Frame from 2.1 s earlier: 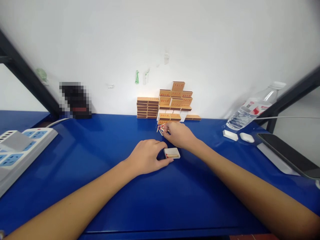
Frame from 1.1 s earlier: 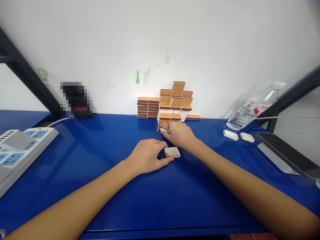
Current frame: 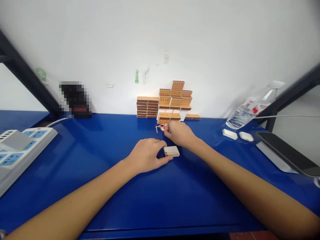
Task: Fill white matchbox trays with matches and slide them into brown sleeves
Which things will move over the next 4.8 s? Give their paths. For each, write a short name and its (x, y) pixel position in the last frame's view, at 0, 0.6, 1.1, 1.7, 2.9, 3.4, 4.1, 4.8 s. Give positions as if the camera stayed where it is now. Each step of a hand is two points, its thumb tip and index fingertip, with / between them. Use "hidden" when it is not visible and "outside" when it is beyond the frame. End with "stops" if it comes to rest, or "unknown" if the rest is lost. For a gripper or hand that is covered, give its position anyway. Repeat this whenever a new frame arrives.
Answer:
white matchbox tray: (171, 151) (171, 149) (169, 149) (169, 149) (170, 148) (171, 148) (167, 144) (166, 145)
small bunch of red-tipped matches: (163, 127) (168, 138) (168, 148) (169, 148) hidden hidden hidden hidden
small bunch of red-tipped matches: hidden hidden hidden hidden hidden (170, 127) (172, 128) (164, 139)
left hand: (171, 157)/(164, 152) (170, 154)/(162, 151) (169, 154)/(165, 147) (169, 155)/(166, 148) (169, 154)/(165, 148) (169, 154)/(165, 148) (167, 149)/(161, 144) (167, 148)/(157, 147)
right hand: (167, 131)/(168, 134) (171, 140)/(175, 144) (173, 148)/(174, 150) (173, 149)/(175, 151) (170, 131)/(170, 126) (170, 129)/(172, 128) (172, 128)/(174, 130) (164, 140)/(165, 142)

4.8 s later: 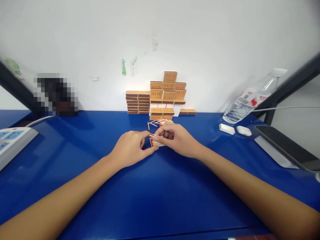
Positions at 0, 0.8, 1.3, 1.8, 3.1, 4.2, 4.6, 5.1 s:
white matchbox tray: (157, 143) (157, 143) (157, 145) (158, 145) (158, 144) (160, 143) (162, 148) (162, 146)
small bunch of red-tipped matches: (154, 137) (154, 142) (155, 144) (156, 145) (157, 144) hidden hidden hidden
left hand: (157, 147)/(147, 146) (158, 147)/(153, 142) (158, 149)/(153, 144) (159, 149)/(153, 145) (158, 150)/(153, 145) (159, 150)/(154, 143) (160, 154)/(155, 145) (160, 153)/(155, 145)
right hand: (153, 138)/(156, 140) (157, 142)/(157, 142) (157, 142)/(155, 143) (157, 142)/(157, 143) (159, 148)/(159, 151) (172, 132)/(171, 131) (171, 129)/(172, 131) (169, 129)/(172, 133)

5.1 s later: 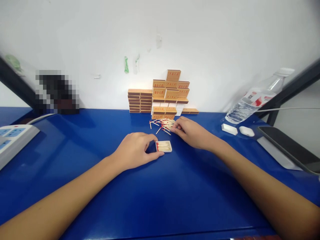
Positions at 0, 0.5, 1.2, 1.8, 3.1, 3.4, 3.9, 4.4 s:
small bunch of red-tipped matches: (170, 128) (164, 131) (160, 142) hidden hidden hidden hidden hidden
right hand: (172, 129)/(175, 133) (166, 133)/(170, 135) (162, 143)/(166, 147) (164, 139)/(168, 143) (165, 136)/(168, 140) (170, 131)/(173, 134) (170, 129)/(172, 133) (167, 137)/(170, 139)

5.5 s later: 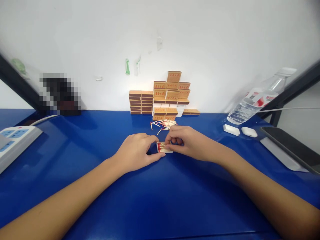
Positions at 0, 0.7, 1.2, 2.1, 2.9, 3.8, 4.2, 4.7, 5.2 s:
white matchbox tray: (164, 147) (166, 147) (163, 144) (169, 150) (162, 141) (166, 150) (163, 145) (163, 144) (169, 154)
small bunch of red-tipped matches: hidden hidden hidden hidden hidden (154, 124) (155, 125) (158, 134) (153, 133)
left hand: (163, 153)/(158, 146) (164, 154)/(158, 146) (162, 150)/(156, 145) (166, 156)/(160, 149) (161, 146)/(154, 142) (165, 157)/(159, 148) (162, 151)/(155, 146) (162, 150)/(156, 144) (166, 160)/(161, 152)
right hand: (167, 146)/(168, 148) (171, 130)/(171, 130) (174, 131)/(175, 134) (162, 135)/(157, 134) (165, 129)/(164, 132) (153, 126)/(157, 127) (158, 129)/(161, 126) (167, 134)/(169, 137) (157, 132)/(161, 136)

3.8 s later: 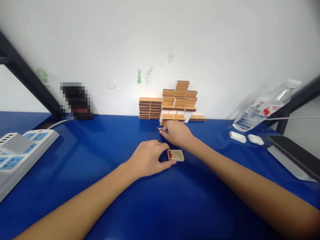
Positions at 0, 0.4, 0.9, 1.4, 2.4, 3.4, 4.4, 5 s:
small bunch of red-tipped matches: (162, 129) (163, 130) (166, 139) (161, 138) (161, 139) (170, 149) hidden hidden
left hand: (175, 162)/(168, 153) (172, 156)/(165, 152) (172, 155)/(166, 149) (176, 166)/(170, 157) (176, 166)/(170, 157) (173, 156)/(165, 152) (174, 161)/(169, 152) (175, 160)/(170, 151)
right hand: (162, 131)/(166, 133) (167, 134)/(169, 131) (175, 140)/(177, 143) (166, 137)/(170, 141) (163, 137)/(168, 141) (173, 150)/(176, 152) (177, 148)/(179, 150) (175, 144)/(178, 146)

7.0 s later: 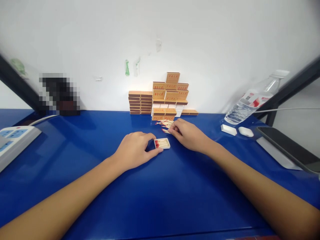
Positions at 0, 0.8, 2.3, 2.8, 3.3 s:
small bunch of red-tipped matches: (166, 131) (161, 140) hidden hidden hidden
right hand: (170, 130)/(174, 133) (167, 138)/(168, 142) (166, 139)/(166, 142) (164, 143)/(162, 145) (166, 142)/(166, 145)

